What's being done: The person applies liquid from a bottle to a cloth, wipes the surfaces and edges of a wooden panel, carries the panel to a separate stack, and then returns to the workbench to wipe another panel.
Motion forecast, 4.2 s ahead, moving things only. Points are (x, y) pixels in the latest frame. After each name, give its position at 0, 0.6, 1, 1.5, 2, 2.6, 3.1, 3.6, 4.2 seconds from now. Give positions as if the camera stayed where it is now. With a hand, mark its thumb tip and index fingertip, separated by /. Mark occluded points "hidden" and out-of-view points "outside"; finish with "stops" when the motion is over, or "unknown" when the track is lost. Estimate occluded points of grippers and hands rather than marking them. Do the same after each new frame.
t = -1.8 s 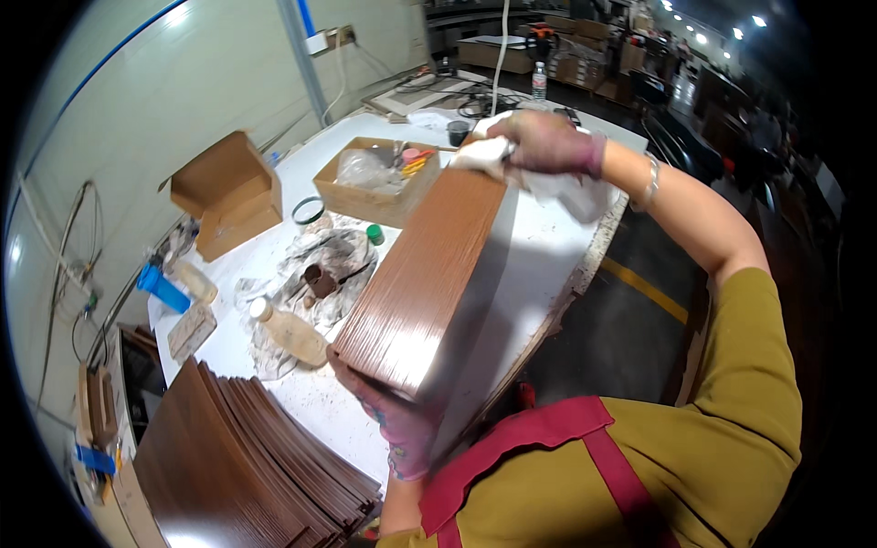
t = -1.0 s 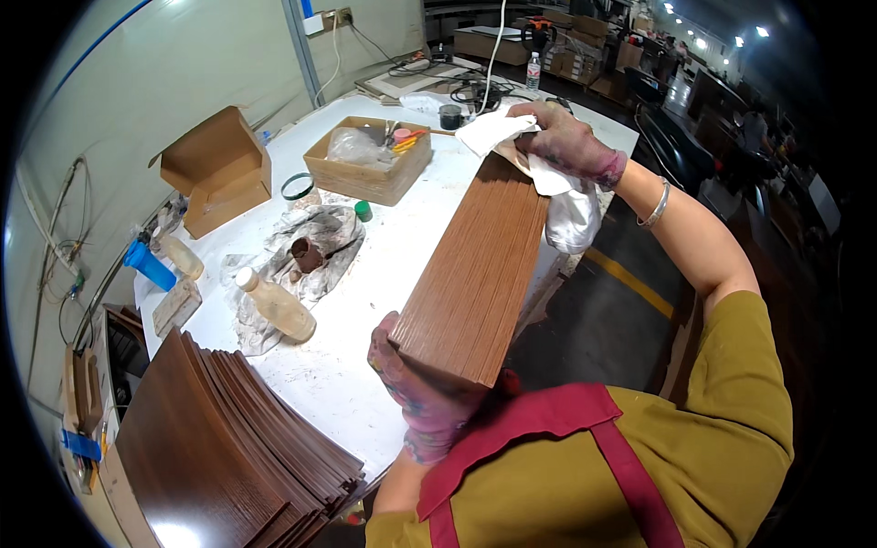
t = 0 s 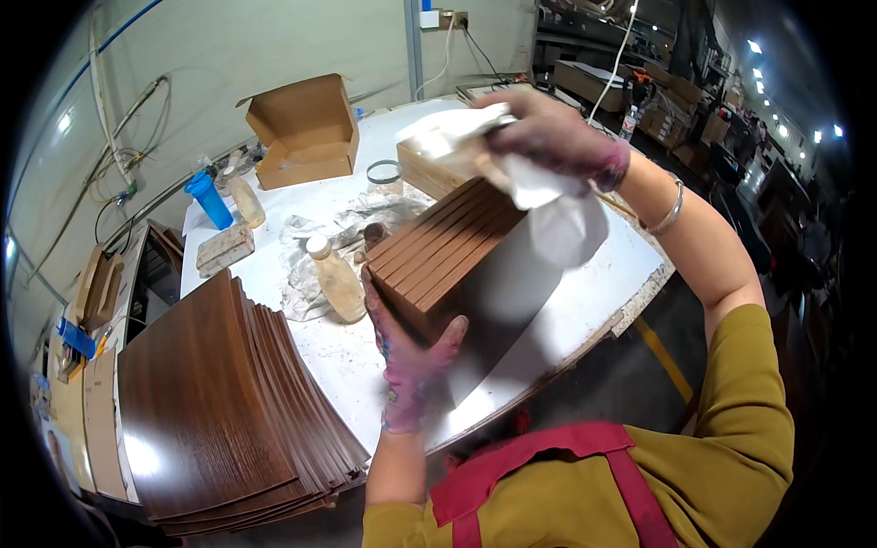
bundle of brown wooden panels: (473, 260) (471, 268) (467, 275) (473, 265) (489, 260) (470, 277) (483, 275) (488, 260) (479, 272)
stained white cloth: (504, 167) (449, 248) (441, 251) (496, 209) (454, 244) (432, 249) (415, 269) (386, 295) (478, 177)
left hand: (456, 317)/(364, 269) (458, 319)/(365, 269) (454, 324)/(370, 270) (461, 327)/(369, 277) (459, 332)/(367, 282) (447, 341)/(364, 300) (454, 338)/(362, 294) (450, 346)/(385, 309) (439, 381)/(400, 353)
right hand: (489, 159)/(469, 130) (433, 234)/(413, 207) (420, 245)/(406, 215) (472, 200)/(459, 174) (448, 238)/(420, 205) (452, 234)/(423, 222) (439, 252)/(402, 233) (409, 284)/(364, 271) (515, 147)/(503, 144)

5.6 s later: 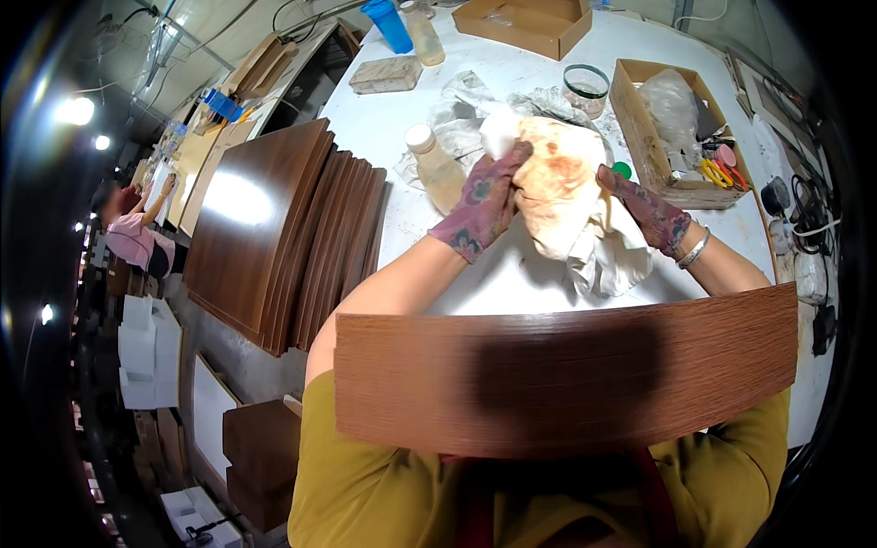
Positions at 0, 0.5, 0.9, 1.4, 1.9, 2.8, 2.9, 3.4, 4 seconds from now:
bundle of brown wooden panels: (562, 377) (562, 377) (562, 377) (562, 377) (562, 377) (562, 377) (562, 377) (567, 353) (571, 332)
stained white cloth: (573, 199) (569, 202) (575, 211) (577, 218) (585, 221) (596, 202) (599, 201) (668, 132) (514, 237)
translucent bottle with white cap: (438, 173) (438, 173) (455, 170) (440, 138) (461, 123) (438, 176) stops
left hand: (527, 143)/(528, 134) (417, 175)/(397, 158) (473, 152)/(454, 132) (503, 154)/(516, 140) (521, 145)/(541, 139) (444, 165)/(410, 145) (443, 168)/(404, 146) (433, 312)/(384, 263) (454, 376)/(410, 252)
right hand: (599, 173)/(578, 173) (600, 181)/(581, 179) (599, 186)/(585, 191) (601, 181)/(579, 182) (607, 170)/(582, 178) (620, 158)/(595, 164) (623, 160)/(600, 166) (708, 126)/(676, 117) (420, 373)/(394, 303)

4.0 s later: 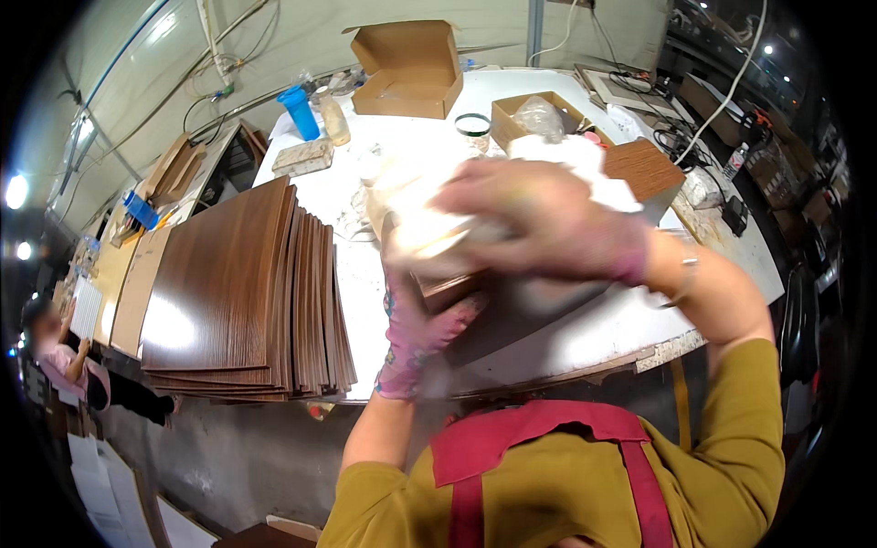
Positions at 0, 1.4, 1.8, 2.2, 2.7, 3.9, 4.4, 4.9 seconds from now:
bundle of brown wooden panels: (534, 274) (532, 260) (524, 251) (527, 244) (528, 251) (517, 248) (522, 245) (532, 237)
stained white cloth: (473, 205) (601, 169) (566, 157) (596, 155) (498, 165) (553, 155) (567, 159) (644, 154)
left hand: (481, 298)/(407, 231) (488, 294)/(396, 216) (473, 272)/(390, 204) (479, 275)/(392, 204) (478, 288)/(390, 213) (472, 283)/(387, 207) (476, 280)/(389, 203) (477, 287)/(391, 209)
right hand: (478, 244)/(449, 196) (552, 171)/(567, 153) (516, 169)/(530, 144) (561, 153)/(574, 135) (459, 194)/(469, 161) (506, 176)/(520, 156) (550, 186)/(533, 153) (613, 164)/(612, 132)

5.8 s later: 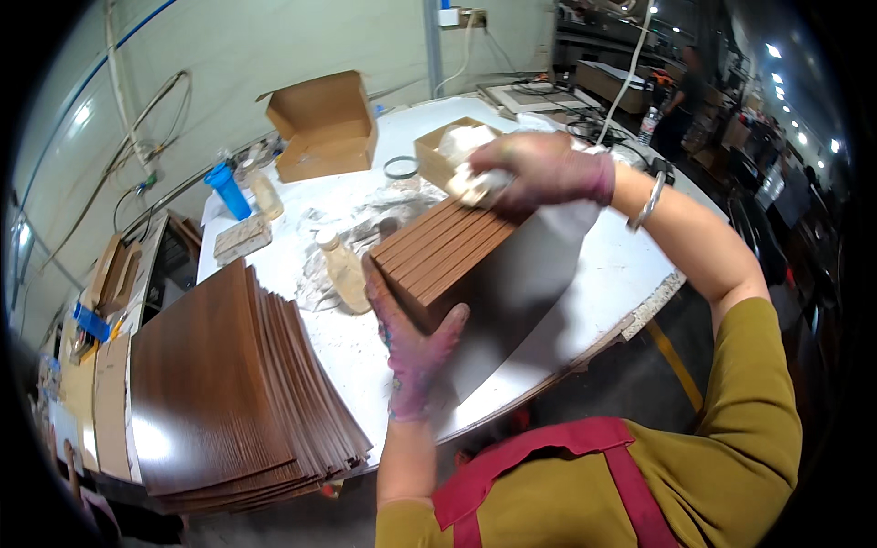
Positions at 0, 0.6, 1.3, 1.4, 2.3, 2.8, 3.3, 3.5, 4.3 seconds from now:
bundle of brown wooden panels: (482, 263) (497, 264) (496, 259) (509, 242) (561, 285) (550, 272) (535, 265) (551, 257) (530, 270)
stained white cloth: (496, 175) (562, 160) (541, 182) (495, 243) (642, 230) (548, 255) (619, 190) (661, 181) (609, 175)
left hand: (464, 306)/(367, 261) (469, 314)/(369, 263) (479, 318)/(384, 266) (478, 322)/(376, 267) (524, 367)/(436, 316) (504, 359)/(404, 305) (494, 354)/(400, 303) (509, 356)/(412, 299) (484, 367)/(412, 315)
right hand: (489, 208)/(472, 184) (549, 175)/(534, 149) (532, 212)/(520, 182) (510, 294)/(489, 253) (625, 266)/(614, 243) (525, 346)/(522, 311) (597, 211)/(592, 187) (634, 177)/(635, 159) (584, 202)/(571, 184)

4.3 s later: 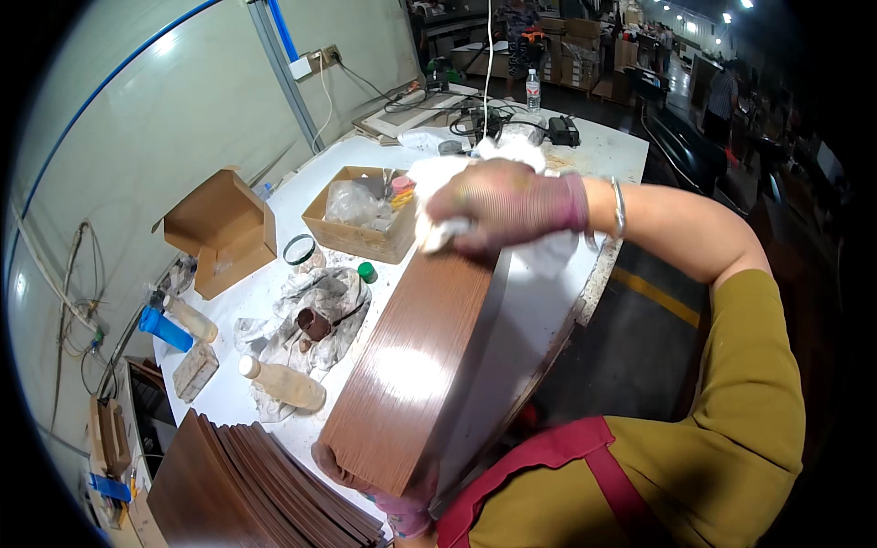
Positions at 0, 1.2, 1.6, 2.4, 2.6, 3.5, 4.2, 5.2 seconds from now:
bundle of brown wooden panels: (425, 342) (449, 288) (438, 301) (435, 304) (431, 293) (422, 294) (430, 292) (441, 272)
stained white cloth: (473, 199) (486, 153) (472, 188) (472, 174) (526, 117) (468, 162) (518, 143) (520, 205)
left hand: (423, 446)/(322, 443) (415, 385)/(364, 299) (404, 381)/(354, 300) (395, 378)/(347, 298) (391, 375)/(345, 293) (382, 375)/(338, 296) (387, 379)/(343, 300) (404, 407)/(345, 324)
right hand: (453, 246)/(436, 227) (468, 148)/(453, 126) (459, 226)/(446, 208) (478, 197)/(465, 188) (501, 141)/(495, 138) (418, 154)/(425, 147) (475, 126)/(474, 121) (481, 219)/(440, 190)

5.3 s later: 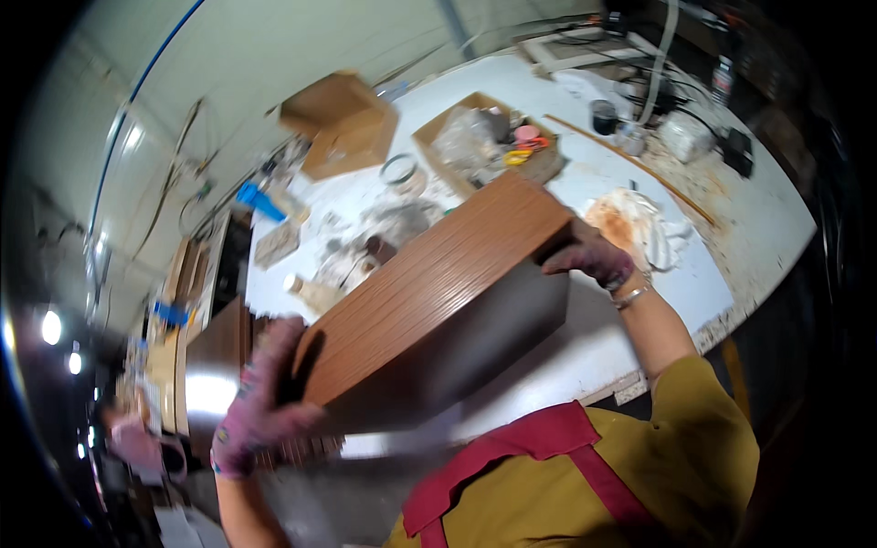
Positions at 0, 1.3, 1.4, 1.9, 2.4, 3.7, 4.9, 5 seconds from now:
bundle of brown wooden panels: (445, 304) (405, 324) (381, 345) (420, 323) (424, 334) (582, 428) hidden hidden
left hand: (327, 421)/(295, 328) (375, 343)/(292, 252) (348, 370)/(290, 282) (334, 386)/(319, 350) (288, 397)/(292, 350) (459, 378)/(471, 356) unknown
right hand: (538, 273)/(529, 210) (296, 327)/(276, 205) (290, 357)/(273, 255) (420, 247)/(408, 107) (535, 335)/(561, 259) (666, 476)/(667, 435) unknown

